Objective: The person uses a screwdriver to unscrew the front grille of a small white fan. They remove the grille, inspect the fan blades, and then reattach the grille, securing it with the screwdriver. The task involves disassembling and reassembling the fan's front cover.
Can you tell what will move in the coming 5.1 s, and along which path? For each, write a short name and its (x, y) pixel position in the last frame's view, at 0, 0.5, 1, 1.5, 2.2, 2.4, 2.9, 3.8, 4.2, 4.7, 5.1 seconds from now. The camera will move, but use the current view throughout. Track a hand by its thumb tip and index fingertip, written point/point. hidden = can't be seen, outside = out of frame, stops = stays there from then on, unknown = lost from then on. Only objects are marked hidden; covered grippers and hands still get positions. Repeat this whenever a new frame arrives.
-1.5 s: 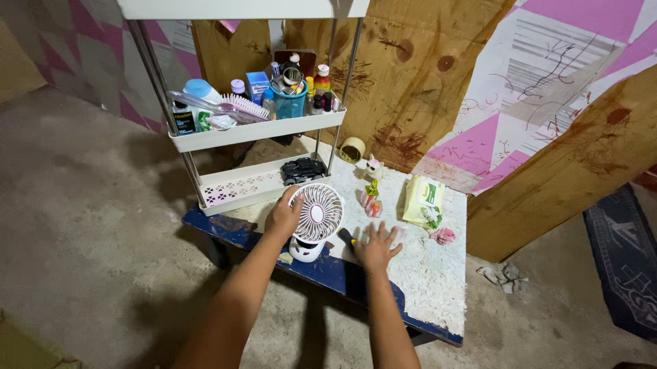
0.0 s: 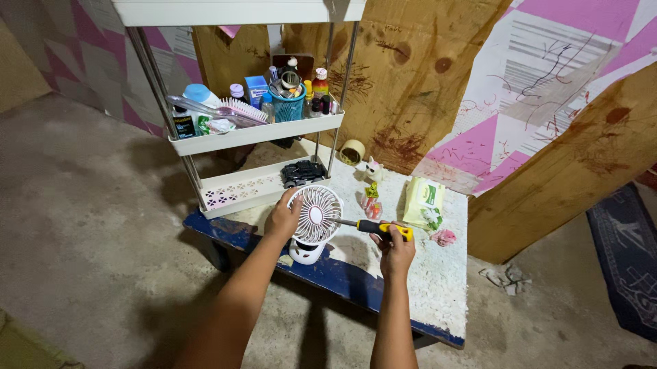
yellow and black screwdriver: (374, 228) (370, 227) (355, 225) (371, 232) (371, 233) (380, 231) (372, 224) (363, 215) (345, 228) (368, 228) (329, 248)
right hand: (395, 228)/(395, 223) (386, 226)/(390, 224) (350, 226)/(364, 219) (391, 231)/(391, 231) (390, 236)/(395, 231) (401, 235)/(405, 230) (392, 223)/(394, 219) (367, 209)/(376, 207) (339, 233)/(349, 221) (384, 227)/(389, 222) (320, 251)/(326, 239)

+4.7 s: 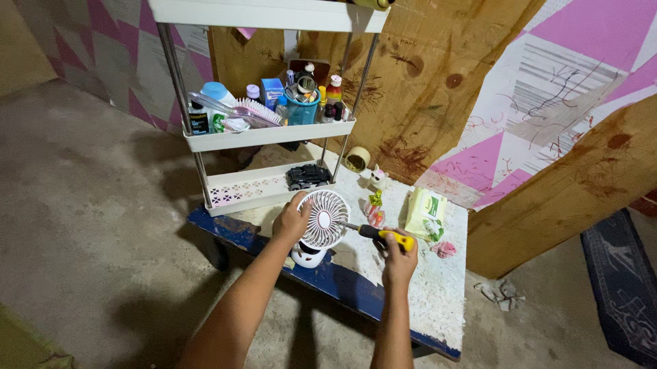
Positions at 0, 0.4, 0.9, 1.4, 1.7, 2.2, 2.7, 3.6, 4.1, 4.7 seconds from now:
yellow and black screwdriver: (376, 235) (339, 252) (374, 239) (376, 242) (372, 245) (370, 246) (390, 243) (352, 243) (348, 254) (359, 251)
right hand: (391, 234)/(396, 230) (330, 255)/(337, 243) (398, 237)/(392, 236) (392, 246)/(391, 238) (378, 258)/(382, 247) (372, 255)/(379, 252) (392, 255)/(401, 243) (356, 252)/(360, 243) (347, 265)/(349, 267) (356, 257)/(355, 267)

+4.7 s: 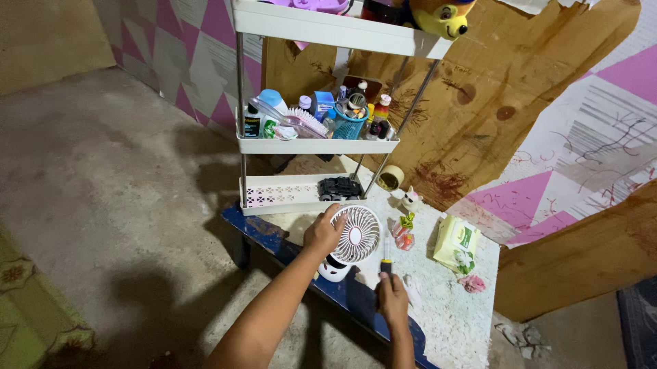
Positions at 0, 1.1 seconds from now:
left hand: (345, 217)/(337, 205) (359, 227)/(340, 196)
right hand: (382, 276)/(379, 286) (374, 283)/(392, 280)

